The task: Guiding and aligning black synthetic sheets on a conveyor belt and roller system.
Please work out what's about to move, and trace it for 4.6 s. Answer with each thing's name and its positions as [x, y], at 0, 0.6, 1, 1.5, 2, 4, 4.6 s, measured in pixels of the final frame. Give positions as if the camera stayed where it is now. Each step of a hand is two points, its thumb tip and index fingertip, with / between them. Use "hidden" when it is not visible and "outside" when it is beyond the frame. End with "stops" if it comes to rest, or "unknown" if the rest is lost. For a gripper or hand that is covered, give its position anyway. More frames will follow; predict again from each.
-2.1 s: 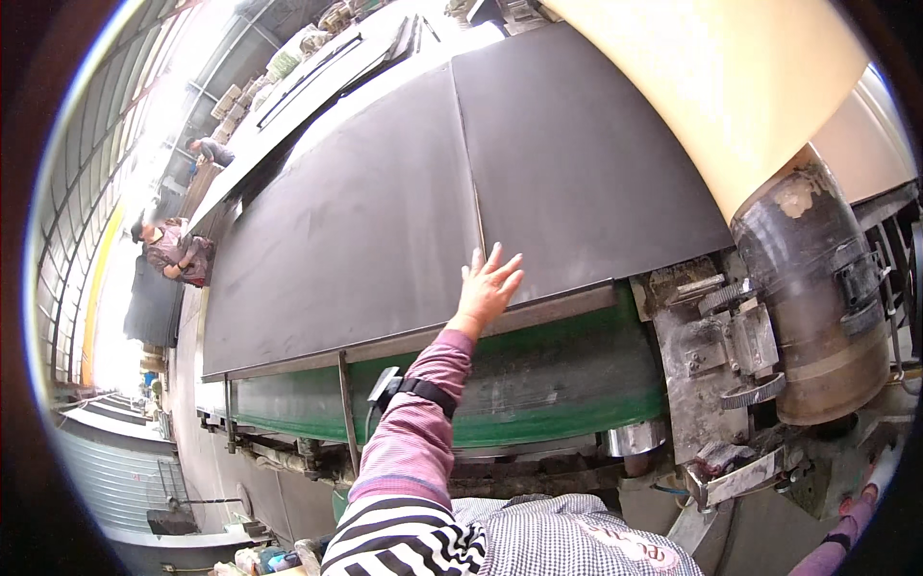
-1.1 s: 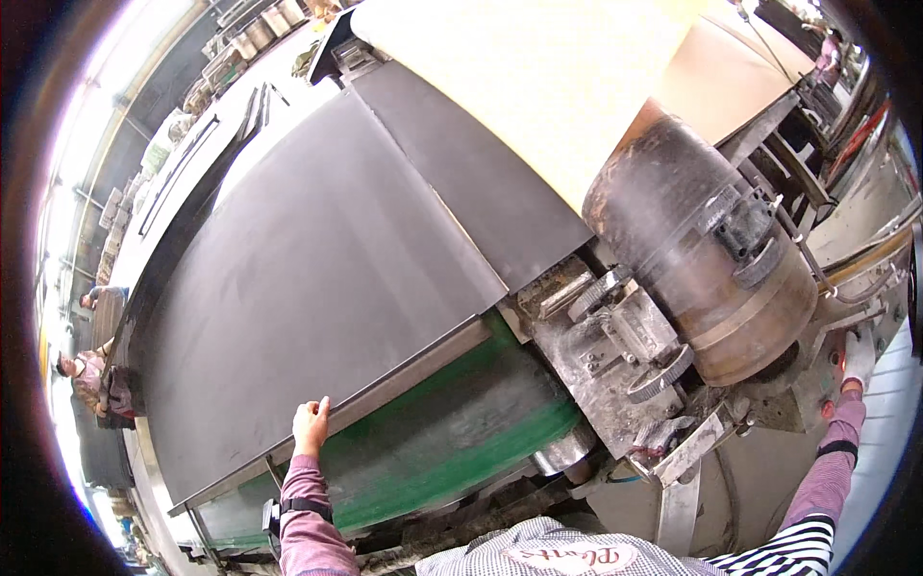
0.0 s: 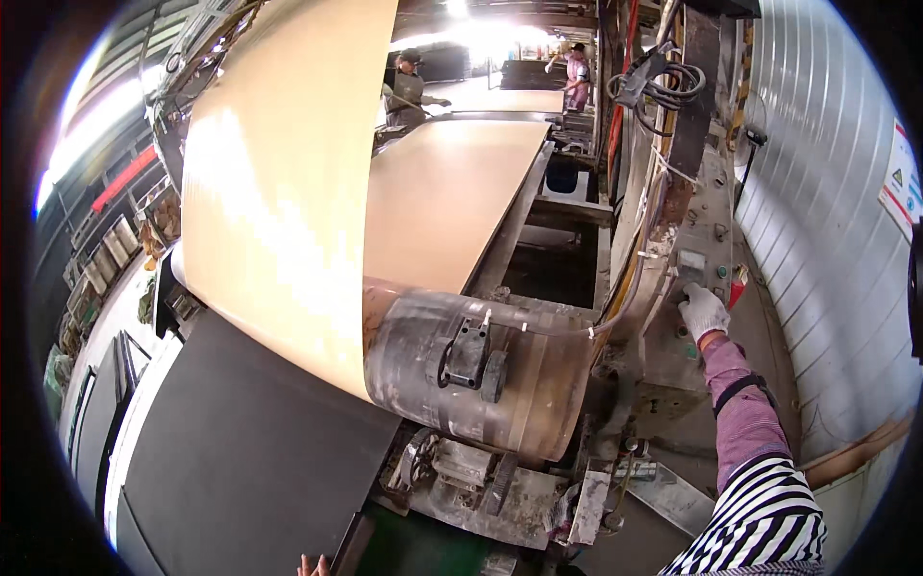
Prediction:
black synthetic sheet: [252, 454] [258, 446] [249, 449] [243, 492] [255, 480] [253, 447] [260, 477]
left hand: [332, 572]/[320, 554] [320, 574]/[314, 555] outside/[307, 568] outside [337, 574]/[327, 559] outside/[310, 571] outside/[323, 563]
right hand: [688, 302]/[693, 292] [694, 305]/[696, 293] [687, 305]/[689, 293] [680, 303]/[679, 288] [680, 252]/[680, 236] [692, 304]/[693, 291] unknown

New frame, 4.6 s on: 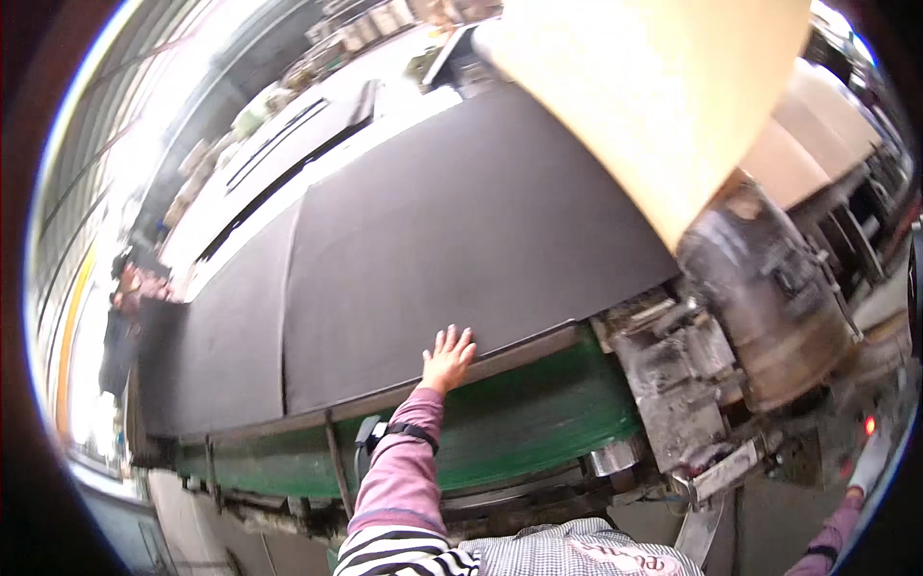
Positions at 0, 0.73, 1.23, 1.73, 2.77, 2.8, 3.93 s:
black synthetic sheet: [469, 238] [470, 210] [473, 232] [489, 229] [548, 209] stops
black synthetic sheet: [224, 338] [224, 338] [224, 338] [224, 338] [229, 330] [232, 327] [406, 279]
left hand: [466, 359]/[468, 342] [450, 357]/[456, 338] [468, 359]/[475, 345] [462, 360]/[458, 364] [294, 418]/[289, 422] [294, 418]/[289, 422] [345, 389]/[345, 381]

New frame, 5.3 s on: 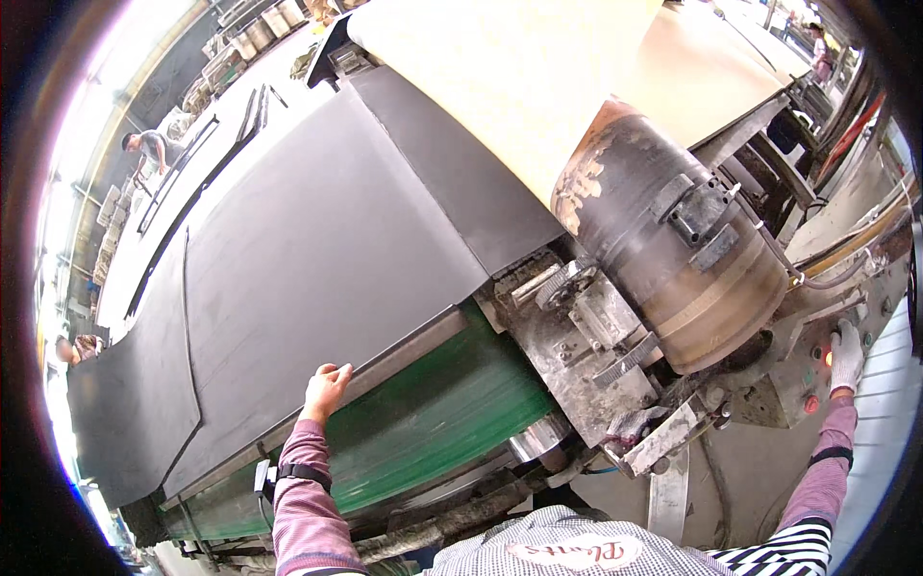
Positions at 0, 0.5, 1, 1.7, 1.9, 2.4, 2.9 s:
black synthetic sheet: [310, 266] [335, 246] [355, 224] [362, 213] [364, 222] [331, 234] [324, 246]
left hand: [351, 372]/[350, 371] [388, 346]/[387, 344] [420, 328]/[425, 313] [354, 359]/[355, 350] [361, 357]/[361, 345] [357, 364]/[357, 341] [377, 356]/[378, 335]

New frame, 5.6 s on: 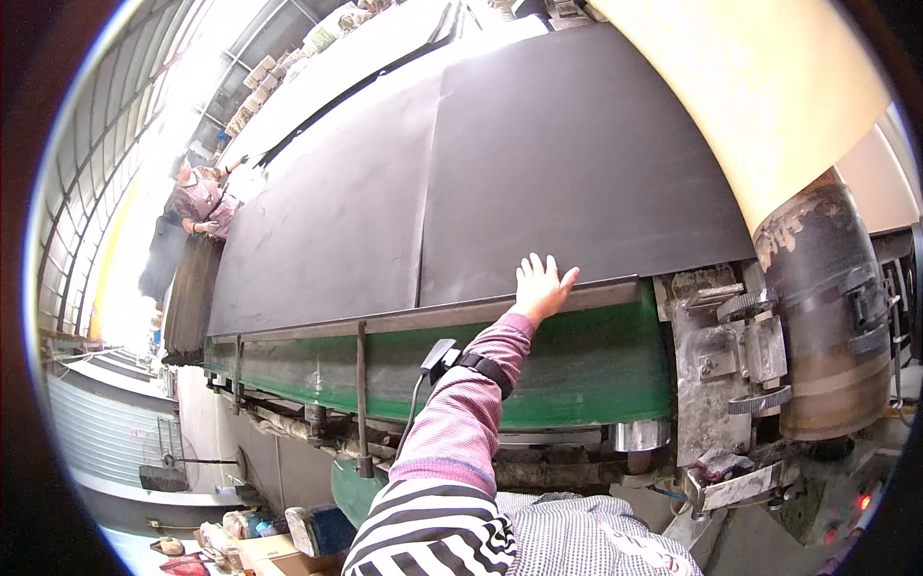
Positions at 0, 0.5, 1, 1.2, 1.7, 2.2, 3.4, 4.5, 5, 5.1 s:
black synthetic sheet: [577, 166] [594, 154] [594, 154] [594, 154] [594, 154] hidden hidden hidden hidden hidden
black synthetic sheet: [325, 230] [374, 214] [413, 210] [456, 187] [503, 188] [593, 160] [474, 184] [519, 173] [541, 154] [554, 154]
left hand: [563, 280]/[557, 258] [537, 260]/[505, 251] [396, 285]/[386, 299] [406, 294]/[399, 298] [428, 296]/[426, 300] [475, 271]/[471, 268] [509, 297]/[513, 278] [519, 293]/[519, 274] [551, 290]/[549, 269] [523, 265]/[511, 248]

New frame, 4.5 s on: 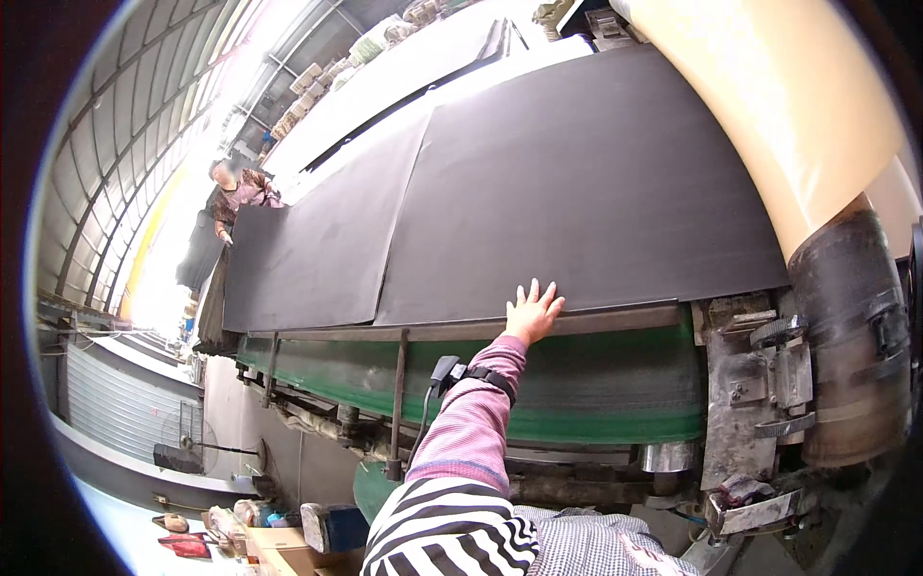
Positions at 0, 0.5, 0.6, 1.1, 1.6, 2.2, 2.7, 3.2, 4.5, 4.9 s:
black synthetic sheet: [570, 194] [594, 178] [606, 179] [606, 179] [606, 179] hidden hidden hidden hidden hidden
black synthetic sheet: [317, 245] [317, 245] [317, 245] [405, 219] [483, 209] [572, 191] [703, 188] [700, 163] [587, 184] [606, 194]
left hand: [557, 312]/[558, 293] [589, 311]/[588, 290] [564, 284]/[552, 267] [498, 301]/[473, 286] [448, 293]/[444, 298] [497, 301]/[487, 307] [549, 292]/[551, 274] [585, 281]/[585, 265] [537, 298]/[542, 284] [628, 302]/[627, 285]

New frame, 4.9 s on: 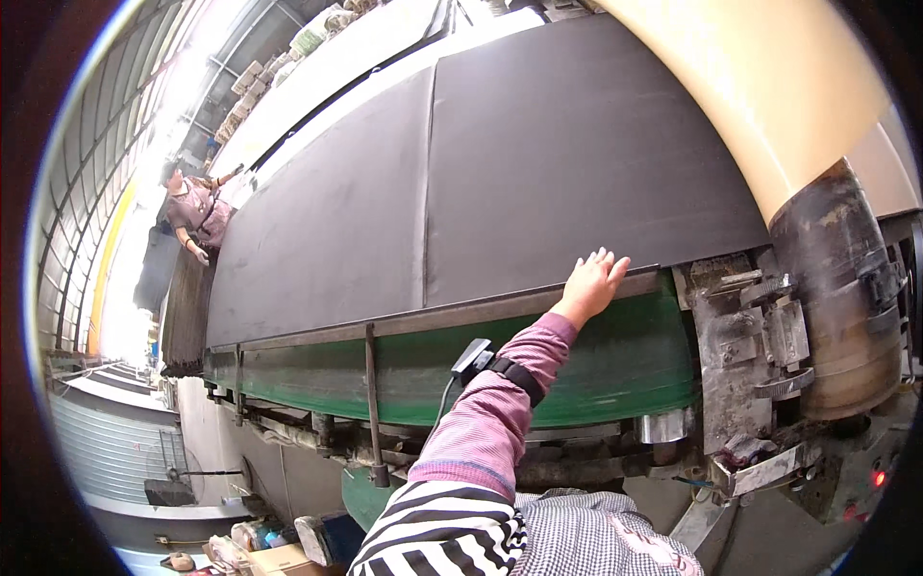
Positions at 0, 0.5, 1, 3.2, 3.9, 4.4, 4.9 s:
black synthetic sheet: [584, 158] [629, 148] [629, 148] hidden hidden hidden hidden
black synthetic sheet: [320, 230] [383, 201] [471, 188] [516, 167] [540, 168] stops
black synthetic sheet: hidden hidden hidden [292, 210] [315, 232] [398, 201] [470, 181]
left hand: [612, 269]/[610, 252] [499, 286]/[497, 276] [377, 297]/[372, 306] [423, 300]/[419, 285] [418, 289]/[408, 286] [371, 288]/[370, 288] [404, 301]/[401, 302]
right hand: outside/[686, 573] outside outside [591, 565]/[598, 570] [635, 528]/[640, 531] [603, 573]/[610, 573] [597, 558]/[603, 564]

